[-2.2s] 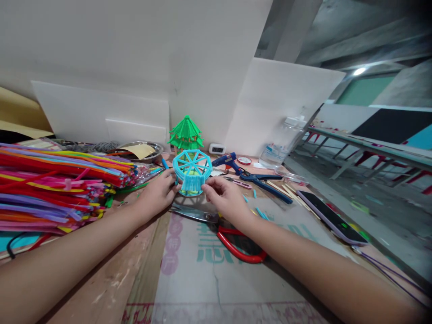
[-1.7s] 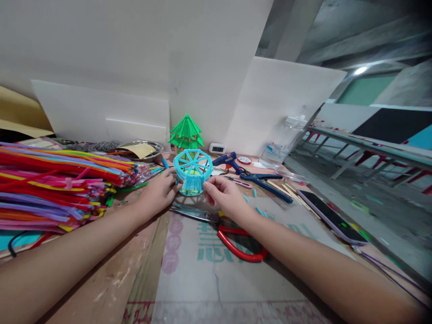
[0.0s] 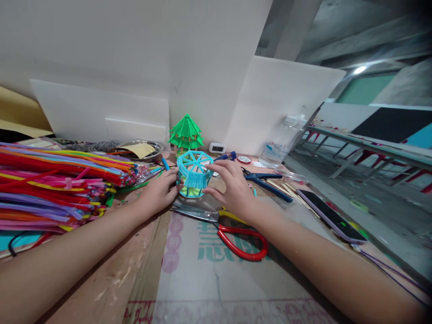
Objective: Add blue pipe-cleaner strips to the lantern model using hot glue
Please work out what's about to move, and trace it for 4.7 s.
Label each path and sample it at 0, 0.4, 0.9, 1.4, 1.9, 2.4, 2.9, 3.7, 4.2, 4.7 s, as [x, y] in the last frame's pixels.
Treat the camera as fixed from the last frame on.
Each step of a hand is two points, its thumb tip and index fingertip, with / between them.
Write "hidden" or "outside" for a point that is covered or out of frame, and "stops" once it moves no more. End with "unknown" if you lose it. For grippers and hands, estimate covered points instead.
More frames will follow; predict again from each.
right hand: [202, 190]/[203, 168] [231, 163]/[235, 173] [204, 190]/[205, 167] [204, 186]/[204, 171] [205, 188]/[206, 170] [211, 183]/[213, 171] [207, 185]/[206, 167] [203, 184]/[204, 176] [210, 180]/[204, 172] [215, 174]/[209, 166]

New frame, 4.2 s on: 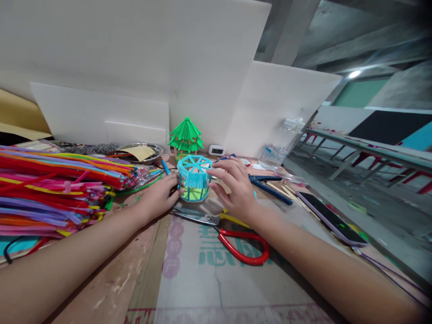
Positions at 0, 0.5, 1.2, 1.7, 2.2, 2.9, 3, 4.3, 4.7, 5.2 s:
right hand: [211, 184]/[205, 175] [216, 177]/[210, 169] [229, 157]/[234, 159] unknown

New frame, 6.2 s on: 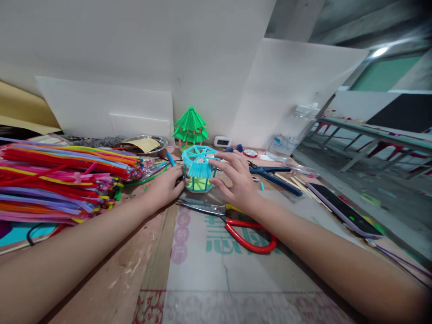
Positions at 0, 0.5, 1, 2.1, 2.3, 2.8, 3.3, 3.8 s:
right hand: [210, 179]/[209, 164] [213, 177]/[212, 156] [219, 173]/[213, 161] [206, 173]/[199, 156] [199, 179]/[200, 161] [206, 184]/[209, 172] [205, 185]/[203, 168] [207, 184]/[202, 171]

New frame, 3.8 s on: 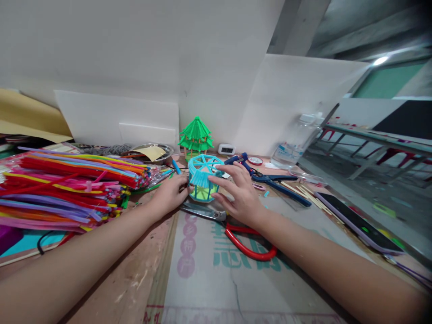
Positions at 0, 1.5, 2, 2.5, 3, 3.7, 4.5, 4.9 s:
left hand: [191, 187]/[192, 190] [190, 186]/[194, 188] [193, 187]/[194, 189] [195, 188]/[188, 194] [195, 188]/[195, 191] [192, 187]/[191, 189] [173, 163]/[177, 165] [139, 173]/[144, 159]
right hand: [213, 194]/[208, 181] [217, 182]/[217, 182] [224, 171]/[220, 173] [220, 185]/[220, 184] [222, 184]/[222, 190] [225, 183]/[222, 183] [256, 183]/[253, 183] [250, 183]/[253, 184]

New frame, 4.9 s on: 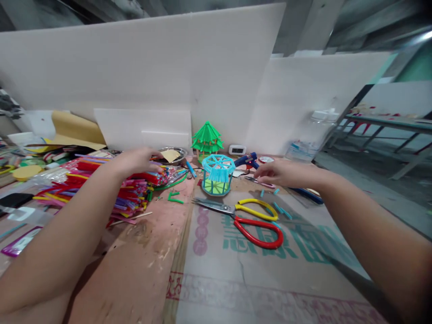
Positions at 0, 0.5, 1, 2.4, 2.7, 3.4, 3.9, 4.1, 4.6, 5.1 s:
bunch of light blue pipe cleaners: hidden hidden hidden hidden hidden hidden [158, 166] [180, 164] hidden hidden
left hand: [160, 172]/[163, 161] [153, 176]/[151, 173] [157, 184]/[169, 168] [160, 178]/[166, 172] [159, 180]/[166, 172] [160, 181]/[167, 173] [161, 181]/[170, 174] [160, 182]/[170, 174] [160, 182]/[168, 175] [160, 183]/[166, 176]
right hand: [257, 180]/[260, 181] [251, 184]/[249, 186] [198, 201]/[203, 206] [167, 171]/[164, 175] [166, 172]/[166, 176] [169, 170]/[166, 168] [171, 146]/[170, 150] [187, 127]/[183, 128] [169, 176]/[170, 176] [170, 175]/[174, 175]

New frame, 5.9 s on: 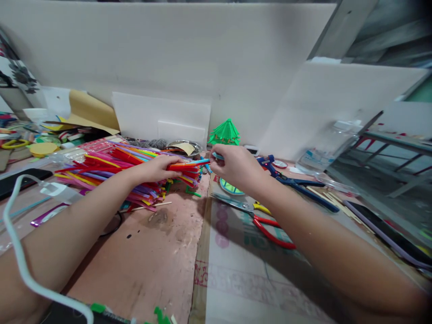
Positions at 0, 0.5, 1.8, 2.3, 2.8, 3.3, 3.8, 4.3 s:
bunch of light blue pipe cleaners: [206, 161] [216, 159] [234, 134] [281, 180] [244, 185] [251, 188] [273, 151] [293, 179]
left hand: [183, 175]/[187, 169] [190, 172]/[192, 168] [182, 161]/[183, 162] [192, 173]/[194, 168] [189, 164]/[189, 165] [191, 165]/[190, 166] [188, 153]/[185, 161] [193, 175]/[195, 172]
right hand: [214, 161]/[211, 162] [199, 160]/[195, 156] [259, 103]/[242, 119] [224, 163]/[221, 170] [197, 174]/[194, 171] [197, 171]/[193, 171] [298, 110]/[271, 113] [267, 134]/[249, 147]

